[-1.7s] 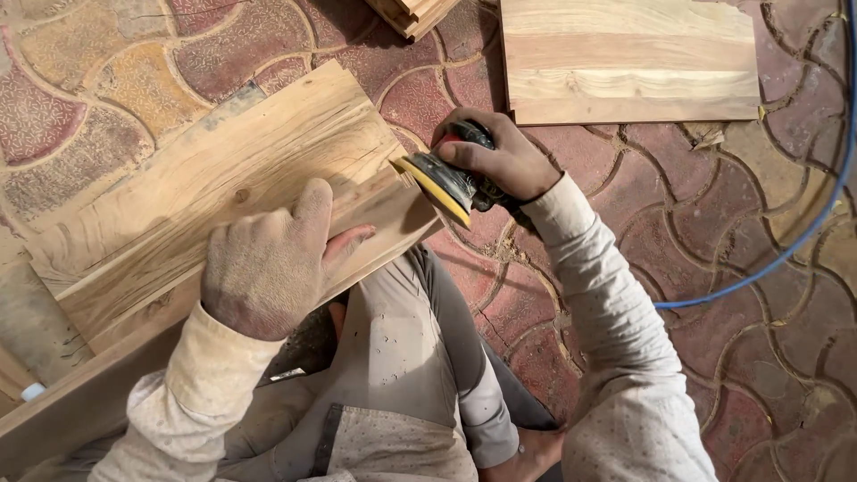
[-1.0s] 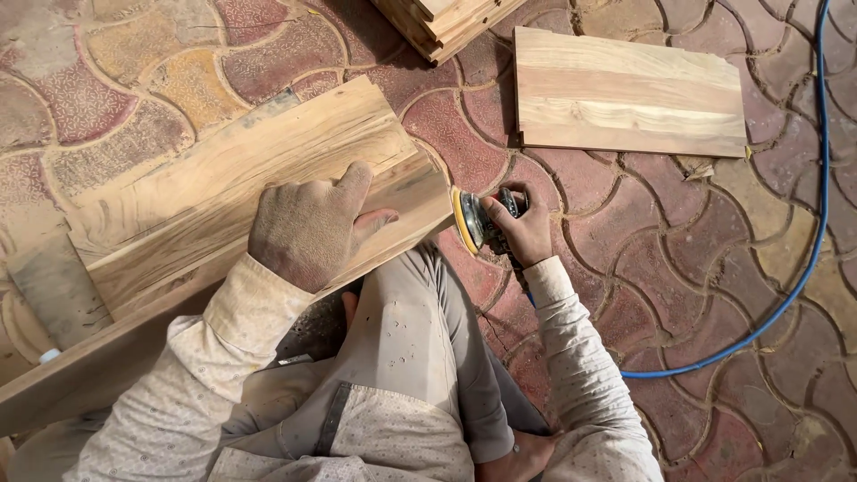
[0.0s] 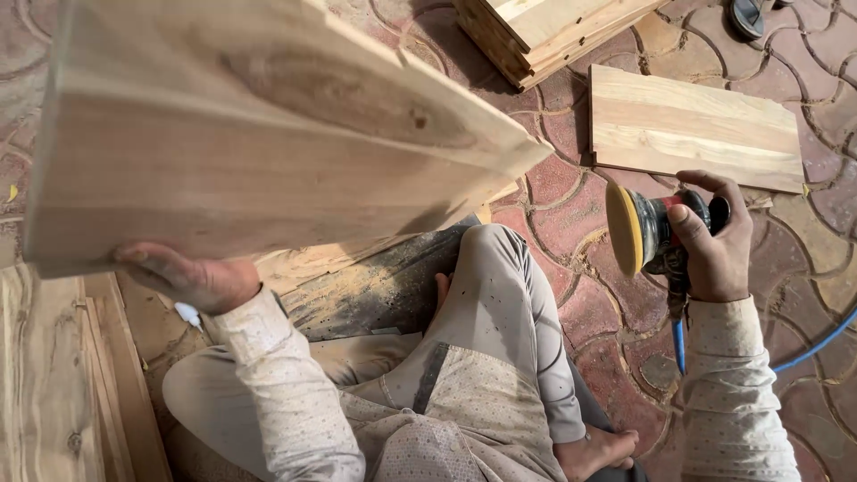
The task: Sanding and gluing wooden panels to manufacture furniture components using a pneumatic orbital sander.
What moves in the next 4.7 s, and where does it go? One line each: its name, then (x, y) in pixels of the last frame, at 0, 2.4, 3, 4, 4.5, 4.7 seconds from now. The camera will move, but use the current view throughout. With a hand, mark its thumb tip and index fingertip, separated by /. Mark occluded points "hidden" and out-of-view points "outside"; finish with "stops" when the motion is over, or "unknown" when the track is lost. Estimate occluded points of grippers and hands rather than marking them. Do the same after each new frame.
pneumatic orbital sander: (659, 233) (602, 191) (263, 324) (183, 361) (177, 394) (189, 387)
notched wooden panel with dark knot: (268, 141) (381, 273) (366, 278) (383, 254) (404, 245) (399, 253)
left hand: (147, 244)/(104, 235) (406, 266)/(399, 252) (223, 394)/(216, 370) (243, 368)/(237, 362) (246, 370)/(239, 359) (244, 368)/(237, 355)
right hand: (673, 212)/(685, 183) (602, 189)/(628, 154) (257, 327)/(264, 276) (143, 381)/(183, 344) (193, 411)/(161, 413) (182, 409)/(182, 360)

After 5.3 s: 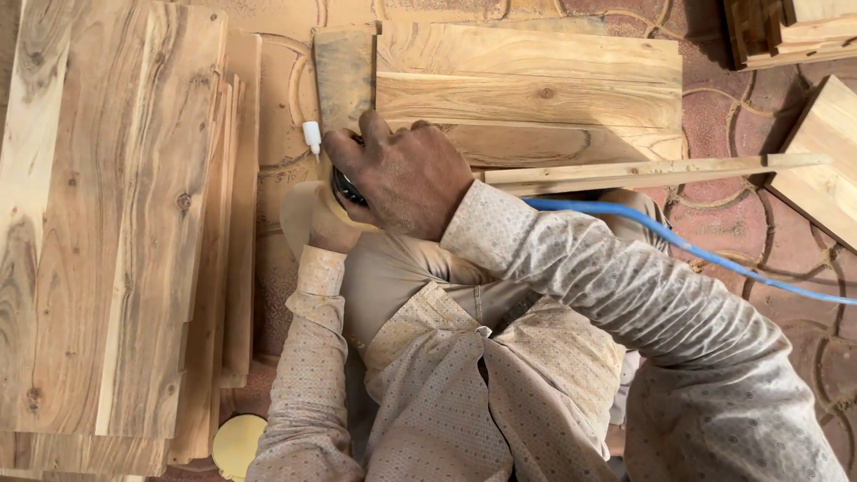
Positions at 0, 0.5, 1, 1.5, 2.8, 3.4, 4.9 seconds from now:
pneumatic orbital sander: (351, 185) (589, 179) (598, 173) (637, 178) (650, 162) (727, 153) (757, 156)
notched wooden panel with dark knot: (583, 177) (547, 186) (556, 186) (577, 186) (573, 181) (568, 168) (577, 166)
left hand: (377, 203)/(361, 182) (412, 200)/(401, 185) (412, 203)/(397, 184) (478, 201)/(455, 184) (516, 194)/(498, 174) (488, 183)/(469, 153) (509, 180)/(482, 154)
right hand: (340, 200)/(340, 134) (581, 175)/(628, 146) (584, 172)/(627, 143) (627, 178)/(671, 150) (629, 162)/(678, 140) (723, 130)/(783, 113) (759, 140)/(805, 132)

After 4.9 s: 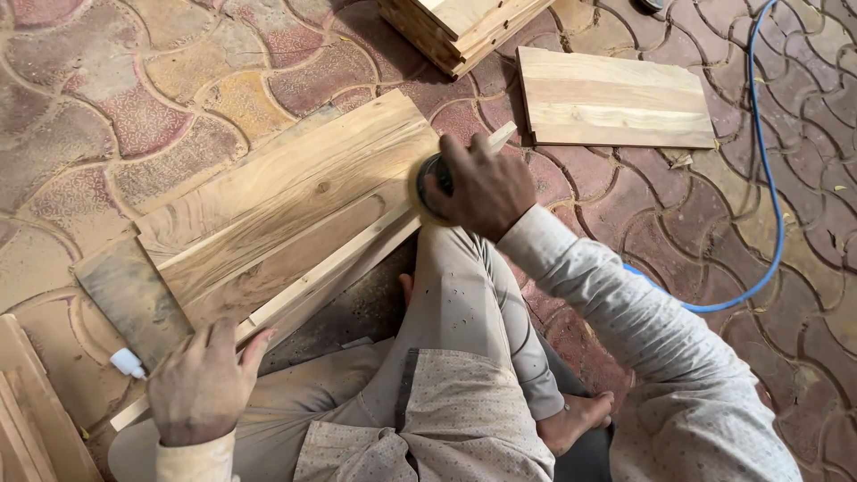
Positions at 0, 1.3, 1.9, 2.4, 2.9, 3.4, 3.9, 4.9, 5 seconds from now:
pneumatic orbital sander: (437, 185) (493, 151) (513, 188) (533, 170) (513, 185) (526, 189) (519, 180) (511, 149) (503, 165)
notched wooden panel with dark knot: (328, 274) (329, 285) (335, 289) (319, 310) (317, 302) (325, 287) (321, 290) (321, 282) (320, 283)
left hand: (271, 335)/(231, 332) (322, 311)/(288, 312) (317, 320)/(286, 323) (401, 257)/(367, 250) (365, 289)/(325, 275) (362, 283)/(318, 262) (362, 281)/(316, 261) (375, 278)/(323, 254) (384, 280)/(331, 264)
right hand: (425, 176)/(451, 148) (484, 135)/(519, 114) (502, 175)/(535, 156) (543, 133)/(531, 149) (522, 158)/(509, 162) (530, 163)/(527, 162) (529, 150)/(521, 156) (515, 115)/(496, 125) (495, 141)/(483, 149)

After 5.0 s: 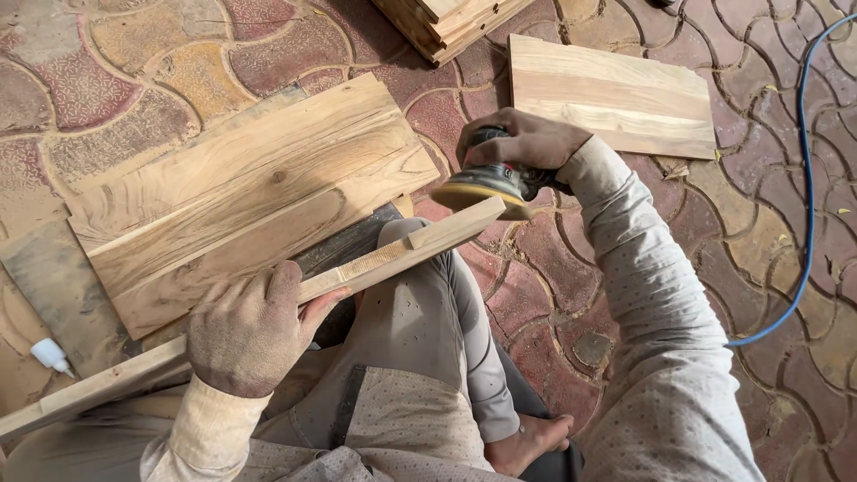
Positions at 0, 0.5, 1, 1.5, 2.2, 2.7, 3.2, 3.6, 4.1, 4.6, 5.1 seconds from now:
pneumatic orbital sander: (487, 178) (506, 196) (499, 225) (486, 176) (513, 225) (531, 204) (521, 205) (518, 213) (512, 205) (501, 242) (517, 198)
notched wooden panel with dark knot: (274, 303) (273, 285) (277, 285) (266, 290) (261, 300) (256, 313) (261, 310) (283, 306) (293, 307) (292, 300) (301, 289)
left hand: (347, 301)/(289, 282) (326, 254)/(275, 221) (332, 247)/(290, 195) (348, 275)/(291, 255) (352, 276)/(295, 259) (349, 285)/(293, 264) (348, 284)/(290, 262) (345, 291)/(284, 276) (340, 295)/(278, 285) (335, 298)/(272, 288) (329, 295)/(267, 287)
right hand: (477, 153)/(468, 158) (508, 177)/(509, 173) (502, 226)/(527, 207) (449, 163)/(452, 168) (515, 195)/(509, 206) (539, 174)/(529, 178) (523, 174)/(514, 179) (522, 187)/(517, 193) (520, 178)/(517, 181) (504, 214)/(502, 222) (529, 181)/(524, 169)

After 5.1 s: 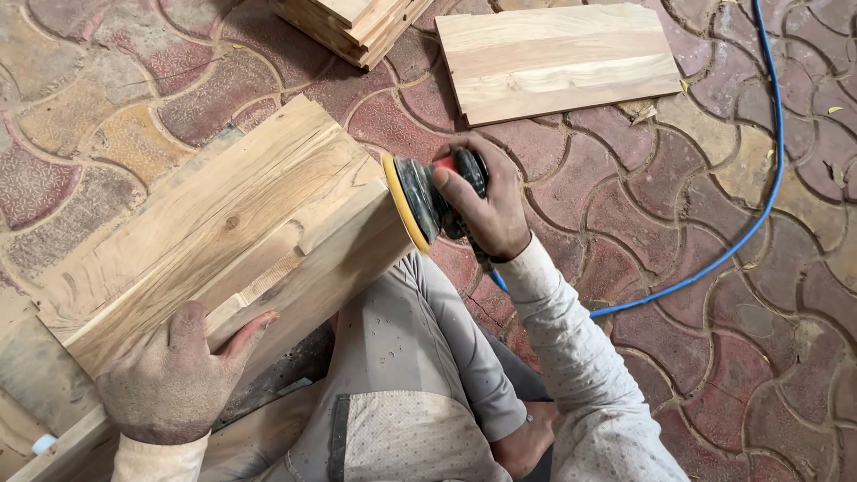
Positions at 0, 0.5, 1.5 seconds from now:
pneumatic orbital sander: (431, 195) (435, 206) (390, 165)
notched wooden panel with dark knot: (234, 328) (231, 344) (216, 379)
left hand: (266, 327)/(195, 334) (268, 330)/(197, 333) (274, 353)/(210, 352)
right hand: (434, 177)/(437, 162) (425, 179)/(427, 190) (374, 157)/(372, 146)

